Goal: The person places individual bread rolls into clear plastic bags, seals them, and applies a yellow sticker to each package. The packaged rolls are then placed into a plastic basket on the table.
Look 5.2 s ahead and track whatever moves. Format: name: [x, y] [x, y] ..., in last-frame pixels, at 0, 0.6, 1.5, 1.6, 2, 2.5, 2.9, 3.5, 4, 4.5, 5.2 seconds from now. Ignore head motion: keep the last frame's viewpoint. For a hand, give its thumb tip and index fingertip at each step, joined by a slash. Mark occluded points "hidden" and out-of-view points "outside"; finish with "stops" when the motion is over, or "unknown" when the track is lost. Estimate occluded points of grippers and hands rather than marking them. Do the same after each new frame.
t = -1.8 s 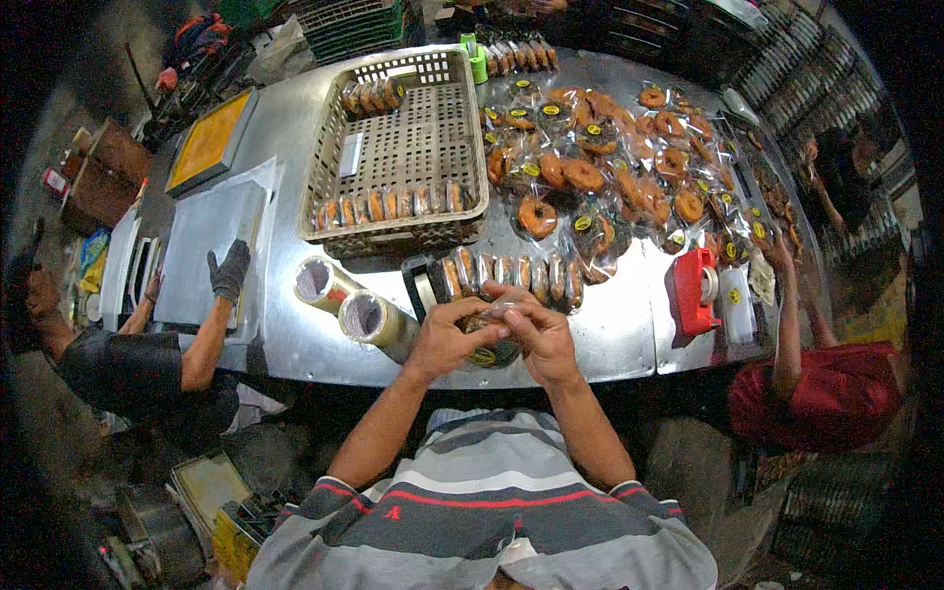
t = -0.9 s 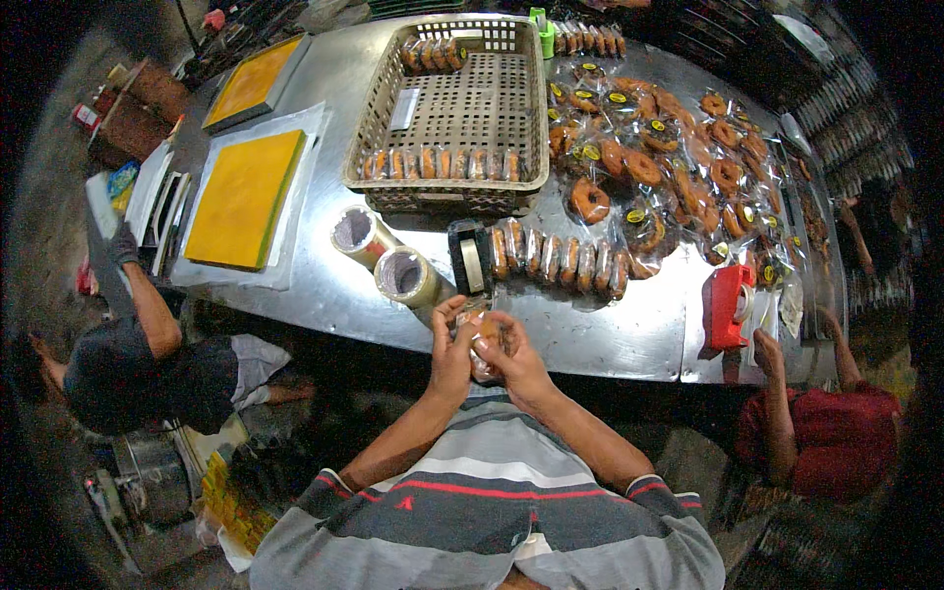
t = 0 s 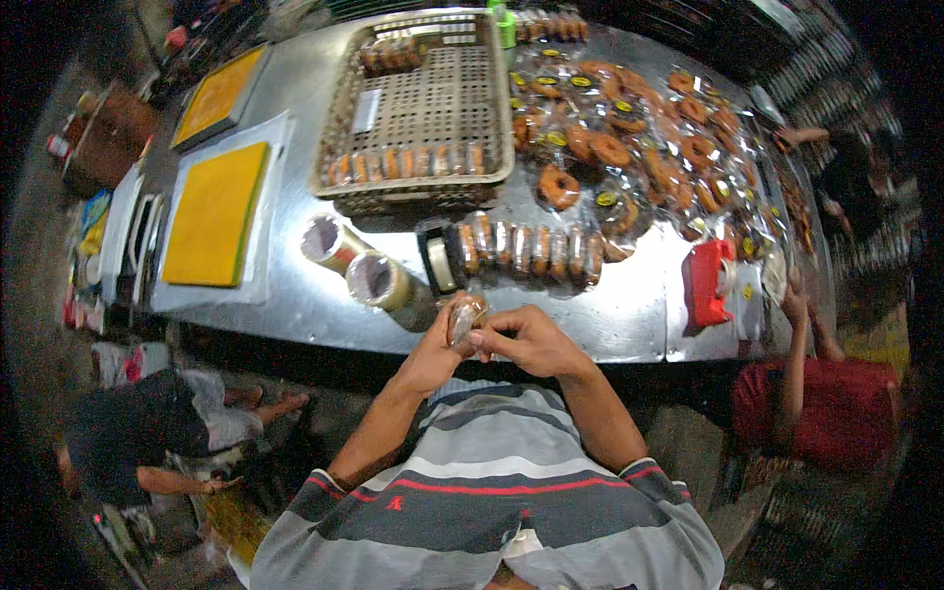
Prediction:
bagged ring-shaped bread roll: [466, 323] [632, 273] [606, 280] stops
bagged ring-shaped bread roll: hidden hidden [564, 267] [539, 278] [520, 306] [506, 342] [461, 345] [417, 324] [525, 338] [615, 284] [620, 287]
bagged ring-shaped bread roll: [615, 209] [615, 209] [615, 209] [615, 209] [615, 209] [615, 209] [615, 209] [615, 209] [615, 209] [630, 220] [555, 284]
left hand: [480, 338]/[474, 298] [573, 242]/[572, 231] [568, 226]/[565, 227] [552, 232]/[549, 229] [537, 302]/[525, 287] [506, 302]/[503, 306] [455, 322]/[446, 305] [421, 323]/[419, 294] [522, 309]/[540, 319] [628, 240]/[636, 210] [544, 228]/[544, 232]
right hand: [475, 335]/[491, 348] [618, 286]/[646, 279] [567, 266]/[596, 237] [552, 263]/[565, 241] [548, 279]/[540, 272] [521, 300]/[525, 303] [464, 340]/[461, 322] [470, 321]/[479, 324] [529, 336]/[545, 306] [602, 291]/[624, 278] [572, 274]/[569, 256]

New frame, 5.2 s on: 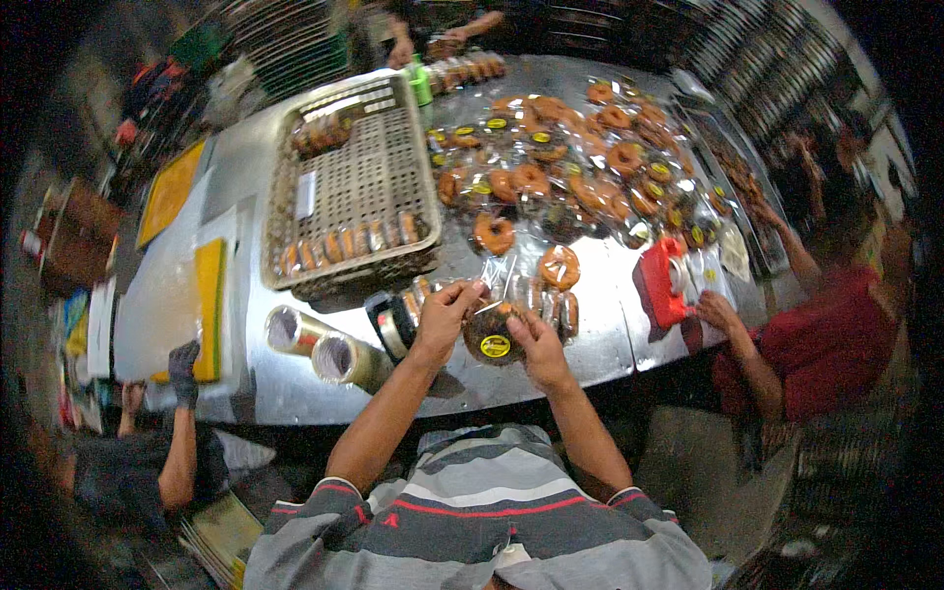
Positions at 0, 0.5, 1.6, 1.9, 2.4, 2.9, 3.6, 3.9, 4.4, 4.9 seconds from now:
bagged ring-shaped bread roll: [494, 333] [462, 360] [434, 410] [406, 398] [377, 397] [448, 399] [577, 313] stops
bagged ring-shaped bread roll: [559, 267] [559, 267] [559, 267] [559, 267] [559, 267] [559, 267] [548, 257] [575, 236] [459, 373] [421, 395]
left hand: [474, 283]/[478, 285] [455, 334]/[436, 310] [419, 379]/[416, 384] [387, 387]/[388, 371] [385, 395]/[372, 368] [444, 386]/[456, 371] [573, 288]/[555, 243] [585, 257]/[557, 223] [460, 347]/[464, 335] [409, 352]/[421, 339]
right hand: [511, 319]/[508, 301] [473, 328]/[460, 328] [431, 389]/[430, 391] [407, 378]/[417, 368] [439, 383]/[448, 380] [457, 396]/[468, 365] [561, 318]/[586, 304] [579, 318]/[598, 307] [481, 330]/[483, 334] [435, 356]/[437, 329]

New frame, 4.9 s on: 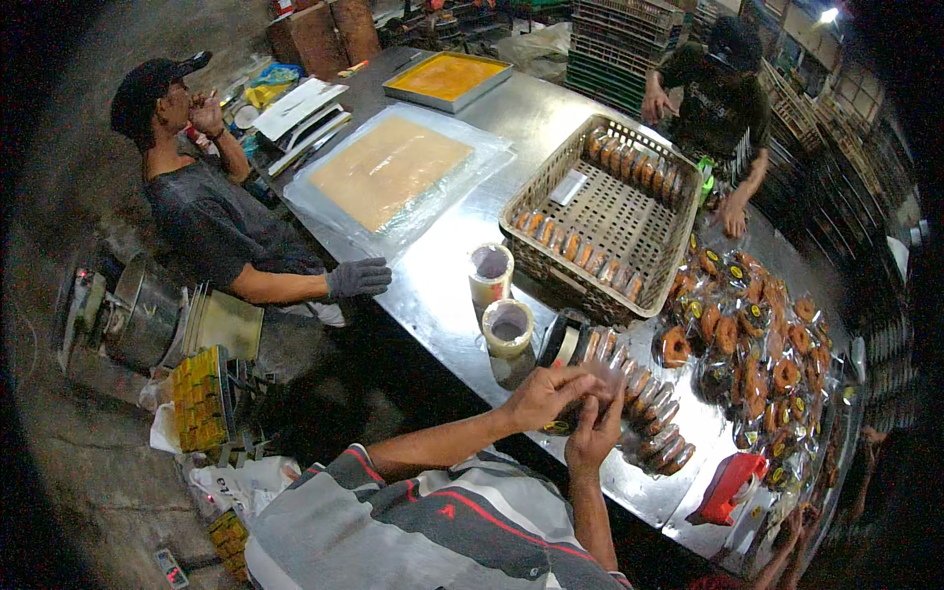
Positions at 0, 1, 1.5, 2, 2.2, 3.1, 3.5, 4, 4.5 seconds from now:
bagged ring-shaped bread roll: [568, 413] [538, 419] [522, 390] [546, 395] [563, 422] [693, 465] stops
bagged ring-shaped bread roll: [673, 347] [673, 347] [673, 347] [673, 347] [673, 347] [696, 354] [602, 411] [573, 411] [551, 417]
left hand: [586, 377]/[595, 375] [546, 395]/[541, 394] [519, 377]/[528, 364] [543, 417]/[560, 387] [570, 431]/[584, 418] [694, 345]/[690, 343] [614, 376]/[616, 383] [588, 376]/[600, 374] [569, 404]/[565, 397]
right hand: [594, 395]/[609, 378] [547, 406]/[548, 407] [550, 377]/[553, 382] [559, 410]/[554, 423] [580, 419]/[592, 417] [680, 449]/[701, 456] [627, 410]/[626, 402] [598, 395]/[615, 381] [592, 388]/[590, 389]

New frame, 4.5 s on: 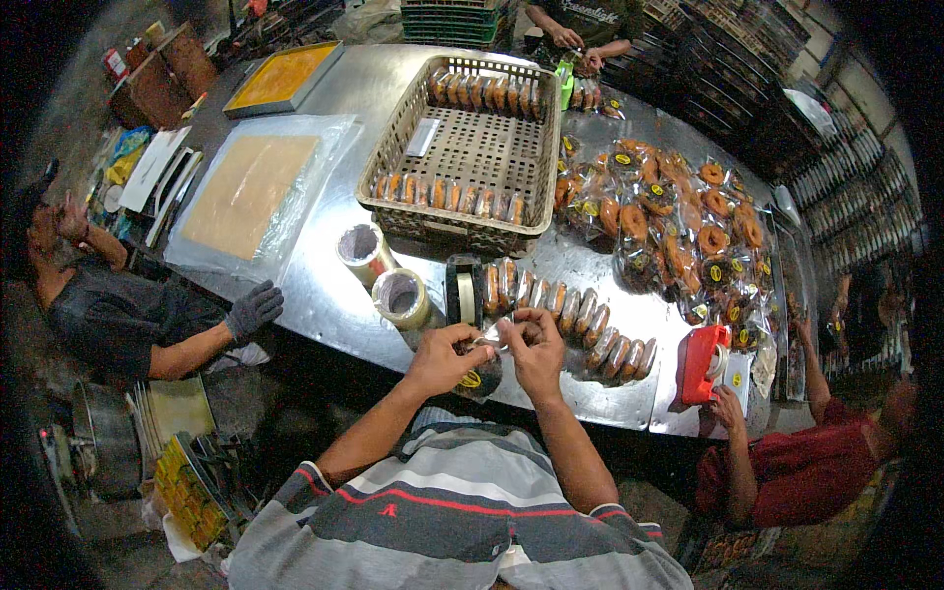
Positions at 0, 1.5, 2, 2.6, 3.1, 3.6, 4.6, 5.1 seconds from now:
bagged ring-shaped bread roll: [602, 350] [602, 350] [602, 350] [602, 350] [631, 360] [444, 131] [395, 154] [395, 154]
bagged ring-shaped bread roll: [617, 355] [617, 355] [617, 355] [617, 355] [641, 366] [456, 132] [411, 149] [411, 149]
bagged ring-shaped bread roll: [631, 360] [631, 360] [631, 360] [631, 360] [650, 371] [469, 133] [425, 146] [425, 146]
bagged ring-shaped bread roll: [646, 358] [646, 358] [646, 358] [646, 358] [660, 375] [482, 135] [436, 162] [436, 162]
bagged ring-shaped bread roll: [476, 370] [432, 344] [497, 368] [652, 363] [666, 382] [497, 135] [450, 167] [450, 167]
left hand: [489, 350]/[484, 345] [439, 342]/[441, 321] [506, 375]/[514, 363] [604, 378]/[597, 340] [626, 373]/[625, 326] [462, 160]/[443, 114] [541, 313]/[527, 288] [581, 295]/[553, 271]
right hand: [505, 326]/[504, 327] [479, 363]/[486, 363] [508, 369]/[521, 363] [643, 357]/[666, 353] [641, 376]/[666, 363] [473, 148]/[511, 122] [567, 310]/[613, 292] [584, 313]/[609, 291]

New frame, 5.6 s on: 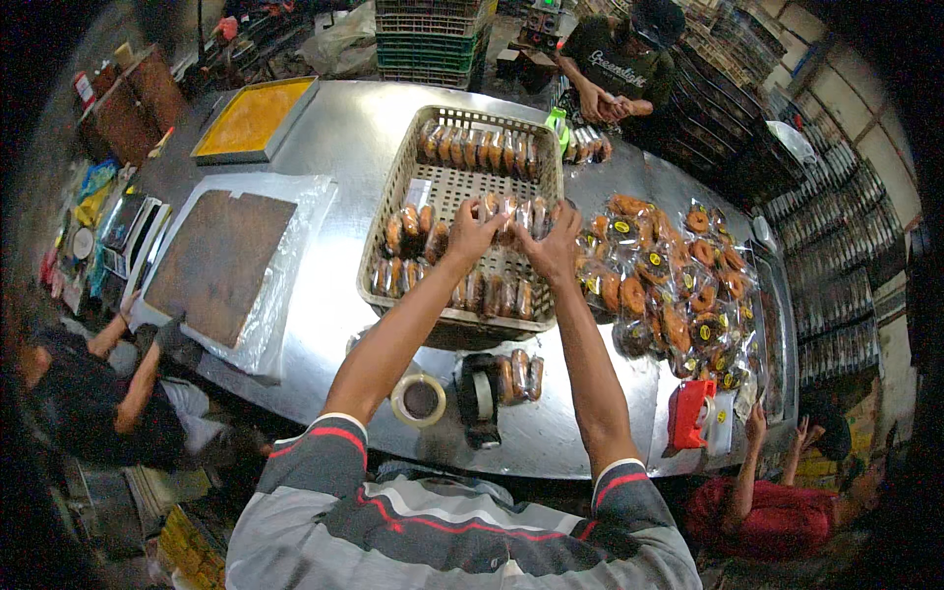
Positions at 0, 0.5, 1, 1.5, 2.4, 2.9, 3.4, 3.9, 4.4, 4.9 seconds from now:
bunch of bagged bread rolls: [513, 217] [500, 256] stops
bagged ring-shaped bread roll: [633, 336] [633, 336] [633, 336] [633, 336] [633, 336] [633, 336] [633, 336] [635, 368] [567, 420] [532, 431]
left hand: [506, 220]/[476, 203] [443, 199]/[426, 195] [441, 220]/[437, 217] [445, 233]/[428, 210] [535, 246]/[526, 238] [444, 233]/[422, 227] [517, 308]/[500, 312] [622, 395]/[640, 352] [580, 390]/[582, 388] [546, 391]/[535, 371]
right hand: [515, 233]/[562, 204] [496, 292]/[529, 269] [502, 296]/[530, 282] [496, 292]/[518, 286] [496, 289]/[522, 281] [495, 291]/[521, 283] [603, 322]/[633, 315] [663, 380]/[668, 375] [610, 398]/[608, 403] [556, 408]/[547, 396]

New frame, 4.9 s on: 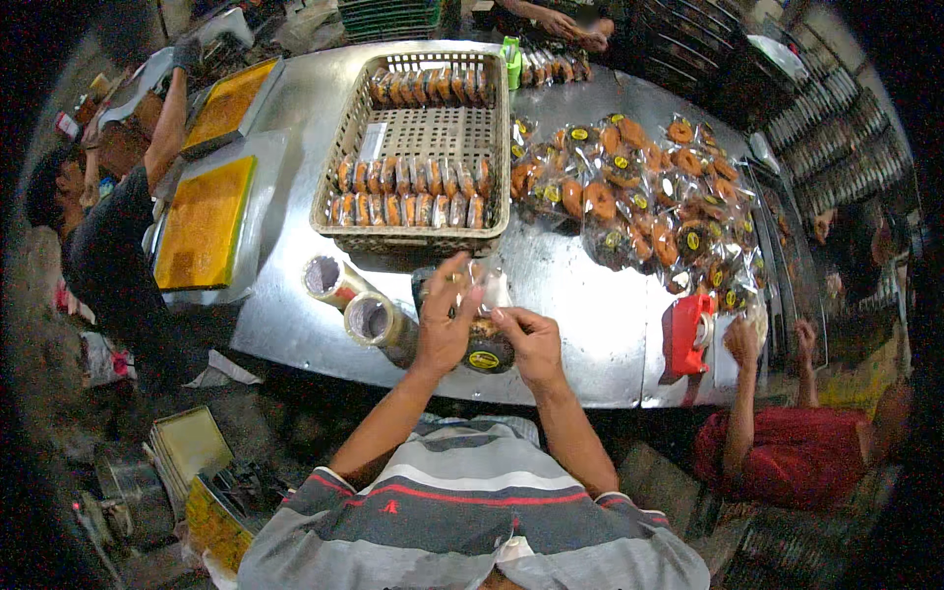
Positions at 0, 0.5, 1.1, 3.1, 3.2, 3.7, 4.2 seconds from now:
bagged ring-shaped bread roll: [485, 344] [462, 364] [439, 379] hidden hidden [509, 286] [509, 286]
bagged ring-shaped bread roll: hidden hidden hidden [546, 262] [532, 291] [471, 337] [452, 355]
left hand: [479, 290]/[468, 270] [464, 340]/[464, 337] [432, 371]/[421, 349] [572, 240]/[557, 212] [526, 260]/[500, 226] [477, 297]/[475, 282] [470, 335]/[466, 324]
right hand: [499, 311]/[493, 301] [477, 338]/[479, 328] [437, 386]/[440, 371] [540, 280]/[563, 257] [538, 291]/[524, 287] [480, 320]/[482, 304] [494, 320]/[487, 309]

